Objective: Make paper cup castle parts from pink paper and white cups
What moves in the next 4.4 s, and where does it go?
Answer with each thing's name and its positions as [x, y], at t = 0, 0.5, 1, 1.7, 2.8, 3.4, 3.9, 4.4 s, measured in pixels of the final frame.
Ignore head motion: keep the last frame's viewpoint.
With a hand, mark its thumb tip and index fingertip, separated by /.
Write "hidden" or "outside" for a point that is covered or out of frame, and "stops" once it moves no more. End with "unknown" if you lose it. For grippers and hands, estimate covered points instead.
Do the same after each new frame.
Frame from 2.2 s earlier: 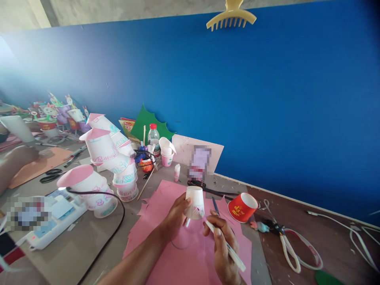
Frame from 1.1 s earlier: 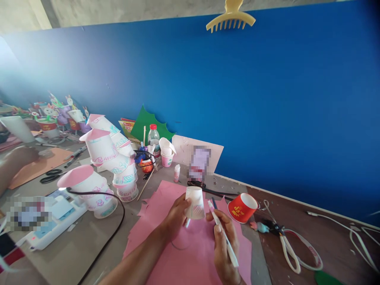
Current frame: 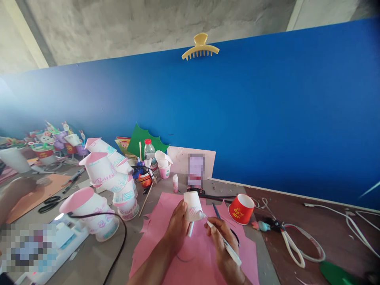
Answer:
white marker with pink tip: [223, 241] [224, 245] [223, 242] [224, 230] [223, 240] [223, 239] [224, 239] [222, 243]
left hand: [184, 201]/[193, 209] [184, 200]/[192, 211] [184, 200]/[190, 212] [185, 200]/[191, 209] [187, 201]/[195, 204] [189, 202]/[195, 202] [185, 199]/[192, 207] [188, 202]/[192, 201]
right hand: [212, 225]/[208, 222] [214, 230]/[207, 227] [214, 227]/[207, 227] [216, 224]/[217, 212] [214, 227]/[208, 221] stops

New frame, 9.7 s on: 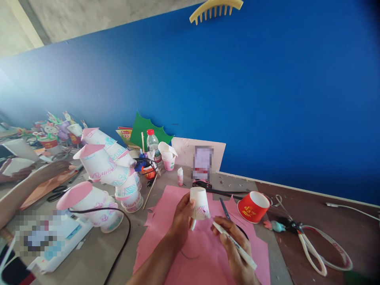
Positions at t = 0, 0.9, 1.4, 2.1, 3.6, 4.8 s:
white marker with pink tip: [233, 242] [233, 249] [225, 250] [224, 249] [223, 248] [231, 237]
left hand: [195, 199]/[199, 194] [195, 200]/[198, 192] [197, 201]/[199, 194] [196, 199]/[198, 194] [199, 202]/[199, 193] [189, 195]/[198, 203]
right hand: [222, 231]/[215, 222] [218, 233]/[213, 231] [213, 238]/[208, 226] [212, 238]/[208, 229] [211, 236]/[207, 227] [221, 227]/[219, 214]

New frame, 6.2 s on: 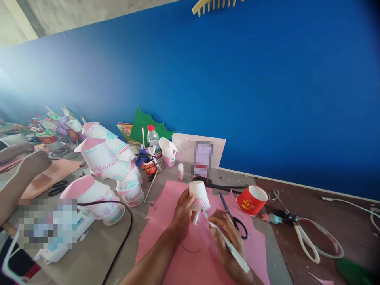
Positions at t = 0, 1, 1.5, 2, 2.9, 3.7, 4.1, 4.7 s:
white marker with pink tip: [227, 243] [231, 240] [235, 235] [234, 234] [231, 237] [236, 237] stops
right hand: [213, 226]/[209, 224] [217, 223]/[213, 222] [222, 219]/[217, 216] [222, 218]/[217, 215] [217, 220]/[214, 218] [220, 220]/[216, 218] [221, 219]/[217, 217] [220, 219]/[215, 220]

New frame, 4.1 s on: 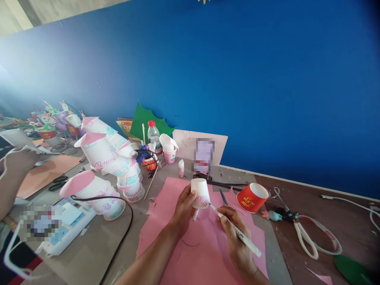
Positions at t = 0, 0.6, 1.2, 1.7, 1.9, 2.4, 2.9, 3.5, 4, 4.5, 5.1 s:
white marker with pink tip: [237, 231] [236, 232] [238, 229] [236, 228] [236, 231] [234, 233] [239, 231] [237, 229] [236, 230] [235, 231] [238, 221]
right hand: [221, 215]/[218, 213] [220, 215]/[216, 216] [224, 213]/[219, 213] [224, 214]/[219, 208] [223, 217]/[216, 213] [219, 217]/[214, 213] [225, 215]/[218, 214] [224, 215]/[218, 213] [223, 215]/[217, 212] [220, 214]/[216, 215] [228, 211]/[224, 202]

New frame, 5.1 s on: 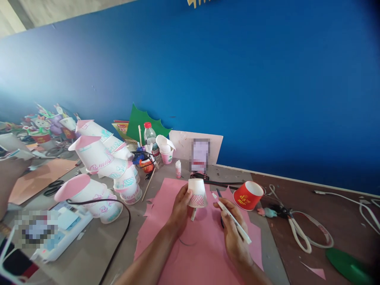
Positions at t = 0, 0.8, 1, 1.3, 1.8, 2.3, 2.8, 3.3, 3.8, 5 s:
white marker with pink tip: [233, 220] [226, 234] [224, 232] [224, 232] [227, 230] [227, 231] [223, 231] [230, 229] [223, 230] [233, 229]
right hand: [224, 210]/[220, 202] [216, 222]/[206, 216] [212, 221]/[205, 217] [212, 219]/[206, 217] [215, 216]/[210, 217] [216, 219]/[208, 216] [213, 218]/[206, 217] [218, 217]/[211, 215] [212, 219]/[205, 215] [222, 217]/[215, 210]

